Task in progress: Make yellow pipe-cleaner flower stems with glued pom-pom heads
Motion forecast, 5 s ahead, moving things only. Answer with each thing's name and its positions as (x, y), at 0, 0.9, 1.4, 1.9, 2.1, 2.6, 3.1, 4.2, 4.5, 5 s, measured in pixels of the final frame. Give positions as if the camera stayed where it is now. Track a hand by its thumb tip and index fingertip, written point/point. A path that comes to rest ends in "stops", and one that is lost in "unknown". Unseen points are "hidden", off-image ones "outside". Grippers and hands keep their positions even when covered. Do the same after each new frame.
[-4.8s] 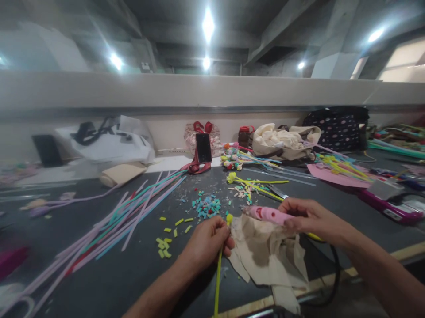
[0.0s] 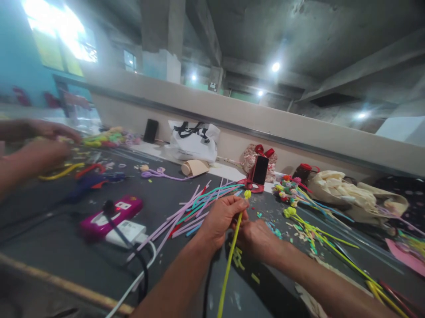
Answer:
yellow pipe-cleaner flower stem: (231, 253) (305, 264) (327, 277) (327, 279) (328, 281) (321, 279) (321, 281) (329, 298) (327, 296) (324, 289)
pink hot glue gun: (334, 308) (338, 316) stops
short yellow pipe-cleaner piece: hidden (330, 254) (335, 258) (333, 261) (342, 268) (333, 264) (332, 267) (343, 285) (340, 283) (337, 277)
left hand: (250, 202)/(246, 211) (320, 241)/(308, 248) (337, 255)/(325, 262) (343, 261)/(328, 267) (346, 266)/(329, 270) (339, 261)/(323, 268) (339, 263)/(325, 274) (328, 288)/(327, 298) (329, 289)/(327, 298) (336, 283)/(326, 290)
right hand: (241, 237)/(239, 240) (334, 254)/(328, 254) (340, 256)/(336, 261) (339, 264)/(334, 272) (350, 272)/(342, 279) (339, 267)/(338, 272) (340, 272)/(339, 278) (356, 284)/(355, 293) (352, 283)/(350, 289) (371, 279)/(354, 273)

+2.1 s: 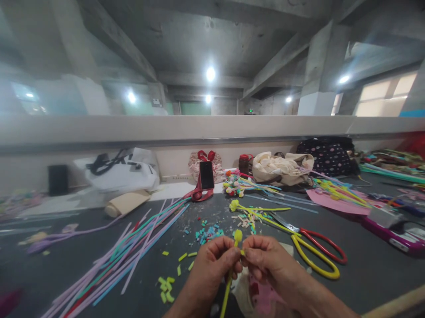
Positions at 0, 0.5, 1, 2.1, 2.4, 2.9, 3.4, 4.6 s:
yellow pipe-cleaner flower stem: (230, 274) (227, 274) (228, 276) (239, 287) (239, 286) (237, 280) (231, 278) (236, 279)
short yellow pipe-cleaner piece: (242, 253) (241, 250) (240, 253) (252, 264) (251, 264) (249, 259) (248, 257) (250, 260)
left hand: (243, 249)/(237, 259) (240, 247)/(234, 259) (240, 248)/(236, 265) (243, 275)/(243, 286) (245, 275)/(243, 286) (246, 267)/(241, 279) (242, 258)/(243, 279) (247, 261)/(246, 281)
right hand: (244, 254)/(246, 262) (243, 251)/(247, 255) (245, 255)/(246, 262) (257, 259)/(257, 268) (256, 260)/(255, 267) (263, 249)/(253, 250) (259, 266)/(247, 245) (251, 264)/(242, 258)

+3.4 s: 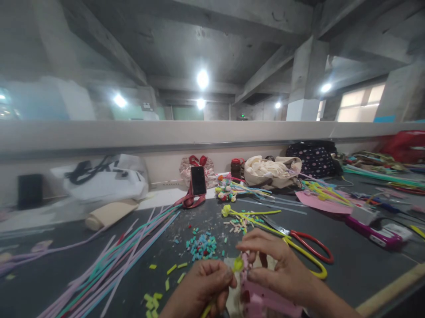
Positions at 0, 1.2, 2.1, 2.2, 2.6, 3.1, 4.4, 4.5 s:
yellow pipe-cleaner flower stem: (221, 289) (225, 289) (229, 280) (230, 282) (233, 288) (232, 287) (226, 271) (229, 269)
short yellow pipe-cleaner piece: (238, 264) (239, 268) (237, 255) (239, 257) (241, 263) (240, 260) (227, 244) (231, 239)
left hand: (232, 267)/(233, 289) (236, 269)/(236, 291) (233, 261)/(237, 287) (235, 263)/(240, 288) (239, 267)/(246, 296) (239, 265)/(244, 290) (226, 259)/(232, 262) (222, 253)/(229, 263)
right hand: (249, 273)/(237, 253) (241, 272)/(232, 266) (245, 250)/(234, 246) (243, 251)/(233, 247) (240, 256)/(234, 260) (242, 250)/(233, 255) unknown

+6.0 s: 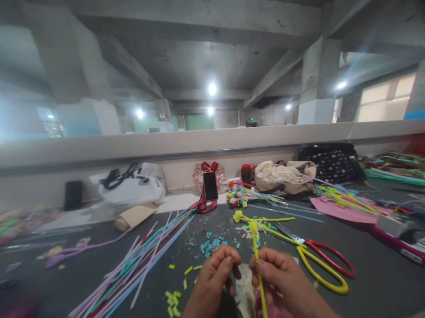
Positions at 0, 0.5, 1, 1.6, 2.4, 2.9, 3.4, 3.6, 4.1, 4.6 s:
yellow pipe-cleaner flower stem: (258, 269) (258, 270) (242, 278) (246, 288) (254, 297) (253, 296) (246, 285) (244, 281) (247, 284) (249, 286)
short yellow pipe-cleaner piece: (253, 227) (251, 229) (232, 248) (253, 260) (263, 274) (263, 273) (254, 259) (252, 256) (258, 263) (259, 266)
right hand: (254, 262)/(253, 272) (251, 264)/(254, 276) (237, 288)/(241, 300) (262, 264)/(254, 252) (263, 288)/(257, 276) (266, 286)/(259, 278) (270, 245)/(260, 240) (265, 243)/(261, 247) (262, 284)/(253, 258) (262, 282)/(254, 263)

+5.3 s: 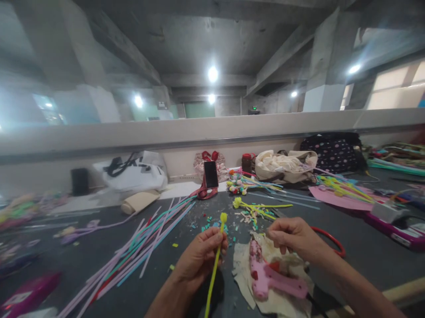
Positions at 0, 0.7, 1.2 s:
yellow pipe-cleaner flower stem: (216, 263) (242, 277) (242, 275)
pink hot glue gun: (267, 275) (265, 268) (292, 216)
short yellow pipe-cleaner piece: (224, 217) (242, 238) (243, 238)
left hand: (226, 235)/(224, 238) (248, 252)/(245, 259) (249, 253)/(244, 259)
right hand: (269, 235)/(273, 245) (282, 277)/(276, 274) (296, 217)/(286, 223)

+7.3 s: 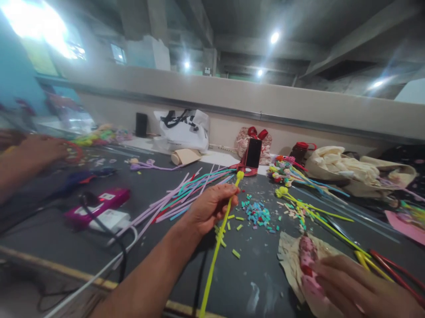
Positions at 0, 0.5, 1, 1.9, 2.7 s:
yellow pipe-cleaner flower stem: (219, 240) (230, 246) (285, 249) (302, 251) (304, 254)
short yellow pipe-cleaner piece: (240, 176) (253, 191) (291, 211) (302, 212) (309, 220)
short yellow pipe-cleaner piece: hidden hidden (302, 237) (306, 235) (311, 241)
left hand: (237, 191)/(238, 194) (251, 206)/(247, 214) (290, 231)/(289, 240) (312, 232)/(304, 249) (316, 237)/(305, 259)

